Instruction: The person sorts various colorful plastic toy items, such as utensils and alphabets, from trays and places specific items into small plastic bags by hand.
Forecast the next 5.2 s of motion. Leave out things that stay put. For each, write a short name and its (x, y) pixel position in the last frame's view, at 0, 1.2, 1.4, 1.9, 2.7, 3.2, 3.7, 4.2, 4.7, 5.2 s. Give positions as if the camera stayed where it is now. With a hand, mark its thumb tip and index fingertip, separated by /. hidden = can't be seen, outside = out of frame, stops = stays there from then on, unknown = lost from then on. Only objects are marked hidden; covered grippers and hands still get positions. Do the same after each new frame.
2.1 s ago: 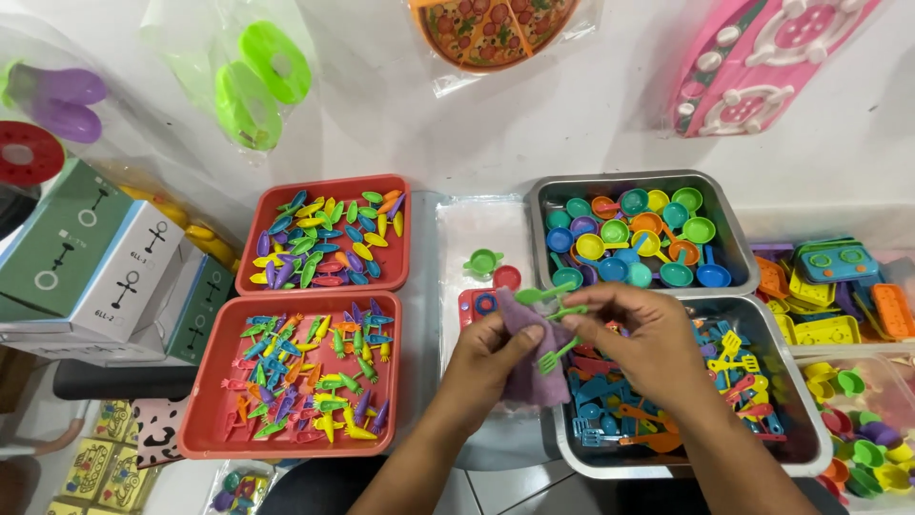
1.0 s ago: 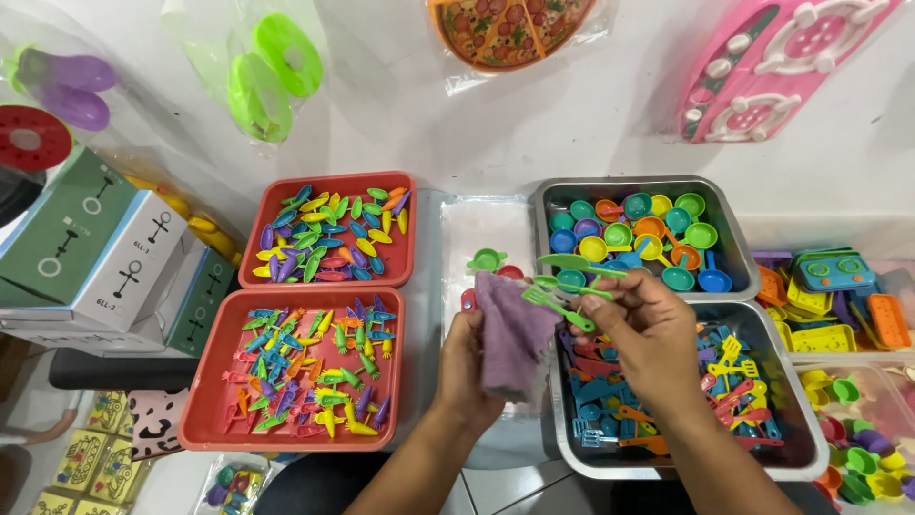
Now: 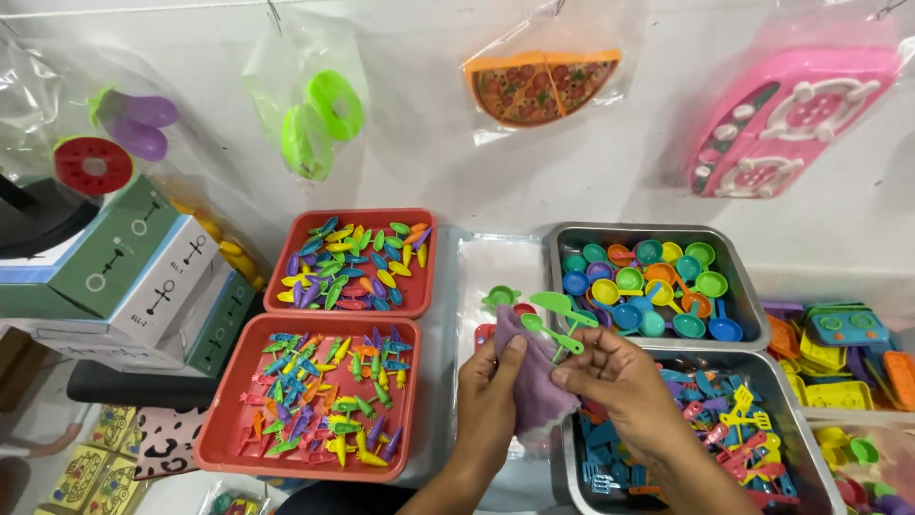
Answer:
purple cloth: (535, 375) (565, 386) (558, 380) (546, 353) (565, 387) (566, 386) (555, 383) (546, 386) (534, 367) (416, 311)
green toy cutlery set: (556, 323) (610, 400) (602, 400) (597, 369) (592, 355) (590, 352) (558, 345) (554, 358) (572, 345) (543, 406)
left hand: (518, 346)/(540, 348) (567, 392)/(563, 376) (563, 389)/(559, 364) (527, 353)/(537, 340) (538, 374)/(559, 361) (530, 378)/(553, 359) (550, 370)/(550, 352) (552, 377)/(544, 348) (523, 356)/(530, 341) (389, 312)/(402, 298)
right hand: (563, 380)/(566, 343) (588, 361)/(584, 354) (590, 361)/(584, 354) (612, 341)/(609, 332) (614, 329)/(612, 323) (608, 331)/(610, 323) (588, 357)/(582, 341) (579, 372)/(573, 363) (599, 347)/(597, 335) (558, 393)/(554, 394)

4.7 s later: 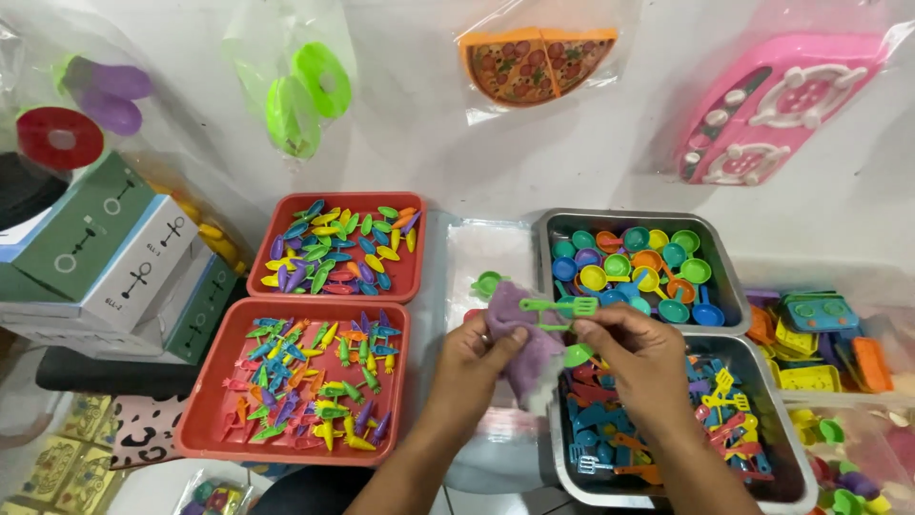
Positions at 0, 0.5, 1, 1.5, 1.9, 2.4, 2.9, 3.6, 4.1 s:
purple cloth: (526, 348) (407, 292) (522, 338) (529, 348) (542, 396) (594, 316) (621, 312) (547, 359) (543, 364)
green toy cutlery set: (563, 326) (533, 386) (458, 327) stops
left hand: (515, 337)/(522, 322) (381, 293)/(394, 279) (499, 329)/(511, 311) (506, 331)/(516, 318) (545, 373)/(529, 355) (392, 251)/(384, 240) (413, 241)/(411, 235) (531, 361)/(548, 360) (511, 347)/(511, 384)
right hand: (591, 328)/(588, 317) (548, 374)/(544, 375) (555, 358)/(546, 323) (559, 363)/(578, 352) (561, 396)/(549, 336) (621, 317)/(614, 311) (644, 316)/(632, 296) (560, 373)/(545, 335) (546, 368)/(545, 351)

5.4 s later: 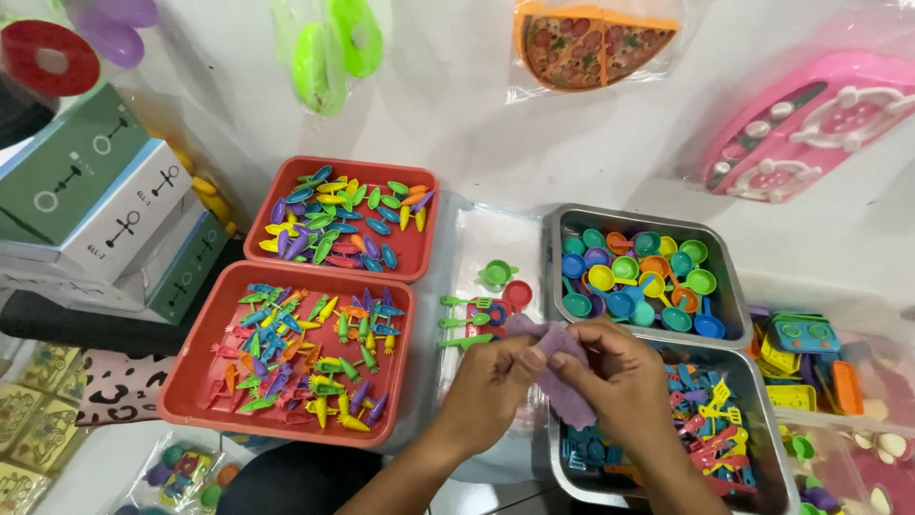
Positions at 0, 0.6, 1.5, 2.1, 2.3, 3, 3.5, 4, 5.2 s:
purple cloth: (558, 369) (551, 358) (554, 374) (582, 328) (546, 351) (565, 358) (562, 360) (567, 360) (550, 364)
yellow toy corn pair: hidden (532, 351) (533, 336) (533, 327) (538, 325) (570, 325) (567, 329) (575, 333) (564, 365)
left hand: (539, 352)/(533, 390) (516, 336)/(537, 359) (539, 353)/(522, 399) (527, 341)/(538, 326) (533, 347)/(535, 320) (527, 360)/(550, 354) (543, 373)/(560, 348) (545, 378)/(562, 353) (538, 356)/(531, 334)
right hand: (556, 365)/(556, 341) (560, 371)/(554, 342) (550, 364)/(562, 362) (598, 337)/(590, 320) (563, 362)/(563, 328) (563, 367)/(577, 334) (569, 364)/(571, 339) (579, 359)/(569, 337) (559, 379)/(556, 357)

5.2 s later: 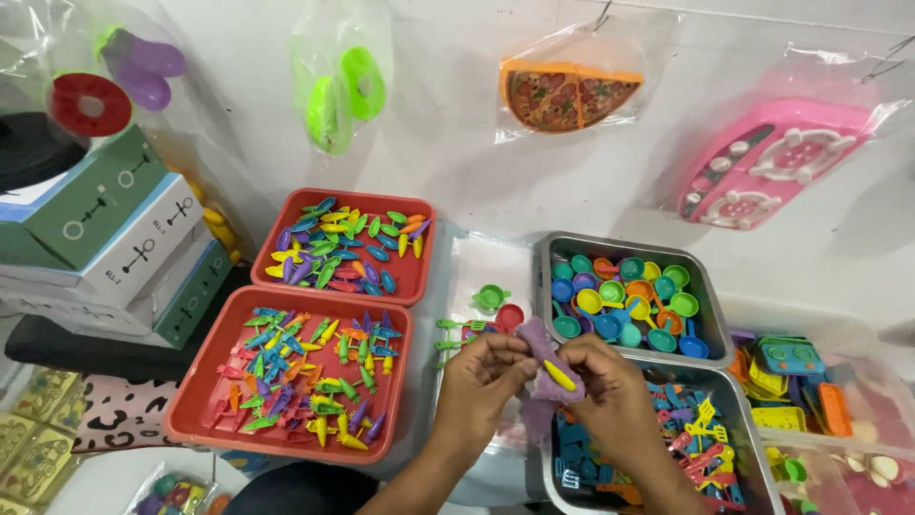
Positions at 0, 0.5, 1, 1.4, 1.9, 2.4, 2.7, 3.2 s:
purple cloth: (545, 376) (550, 379) (551, 372) (553, 378) (591, 339) (639, 326) (646, 328) (633, 322)
yellow toy corn pair: (558, 376) (556, 377) (556, 375) (568, 379) (506, 326) (495, 329) stops
left hand: (533, 368)/(526, 348) (538, 378)/(531, 364) (543, 381)/(543, 360) (543, 377)/(545, 361) (491, 325)/(493, 319) (509, 323)/(501, 294) (400, 327)/(399, 305) (357, 350)/(332, 329)
right hand: (553, 391)/(549, 369) (557, 396)/(548, 365) (554, 391)/(553, 367) (560, 395)/(559, 371) (662, 319)/(605, 317) (667, 328)/(660, 313) (663, 328)/(667, 308) (647, 321)/(649, 305)

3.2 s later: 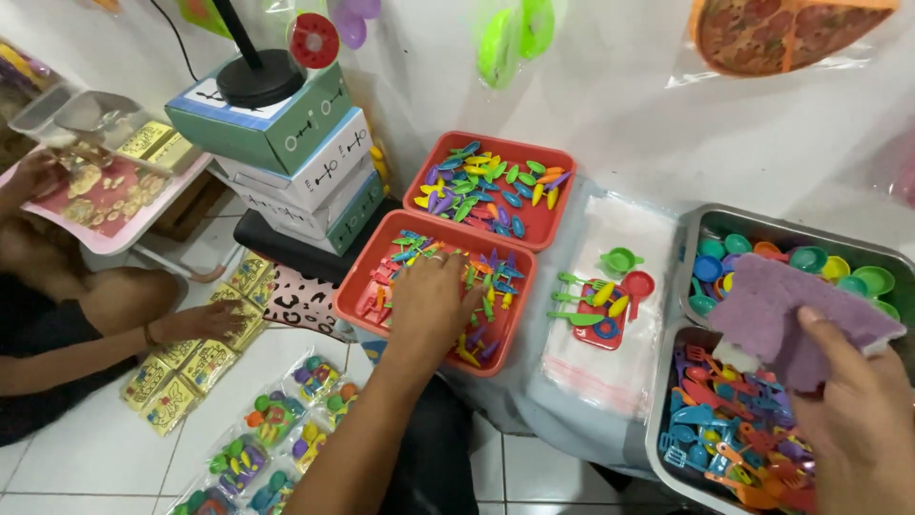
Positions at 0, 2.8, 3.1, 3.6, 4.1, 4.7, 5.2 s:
purple cloth: (798, 318) (688, 339) (691, 363) (686, 361) (690, 356) (688, 355) (684, 362)
left hand: (479, 290)/(459, 266) (668, 386)/(660, 364) (664, 325)/(681, 304) (666, 334)/(681, 313) (662, 346)/(692, 316) (661, 349)/(691, 320) (656, 353)/(682, 324)
right hand: (820, 318)/(826, 301) (713, 335)/(702, 308) (687, 349)/(690, 337) (690, 352)/(682, 325) (695, 341)/(690, 324) (689, 349)/(689, 325) (682, 344)/(676, 334)

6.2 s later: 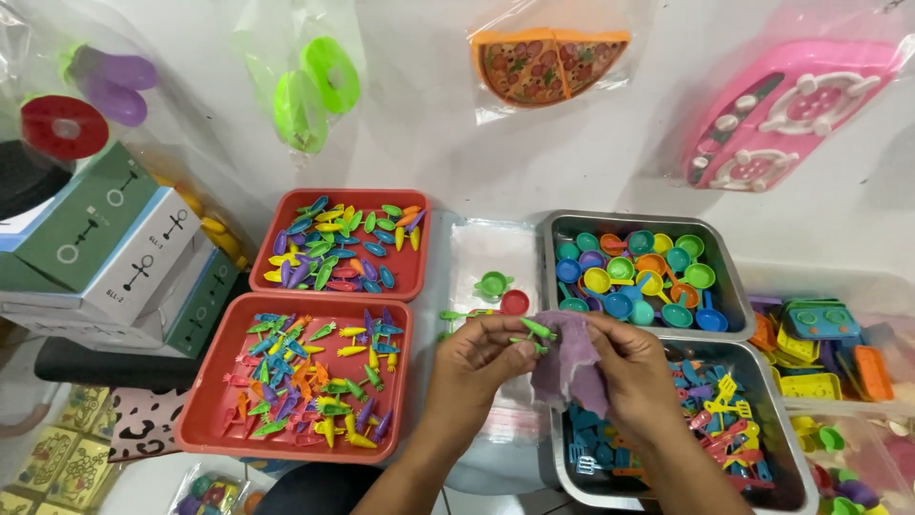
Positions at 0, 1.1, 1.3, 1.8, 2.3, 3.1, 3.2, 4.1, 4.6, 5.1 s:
purple cloth: (569, 360) (566, 366) (562, 367) (561, 366) (552, 359) (554, 361) (557, 349) (580, 338) (556, 358) (553, 356)
small green toy vegetable piece: (535, 335) (555, 323) (556, 329) (555, 329) (548, 329) (531, 327) (516, 321) (457, 350) hidden hidden
left hand: (525, 352)/(523, 325) (511, 358)/(541, 324) (510, 358)/(535, 311) (519, 361)/(528, 305) (526, 354)/(513, 299) (526, 352)/(515, 305) (510, 339)/(501, 300) (527, 338)/(517, 312) (525, 355)/(523, 341) (520, 355)/(520, 335)
right hand: (589, 332)/(571, 319) (565, 351)/(562, 329) (553, 361)/(568, 335) (556, 356)/(559, 331) (559, 359)/(550, 328) (569, 344)/(556, 326) (586, 326)/(573, 311) (612, 316)/(600, 321) (590, 341)/(581, 327) (591, 343)/(579, 330)

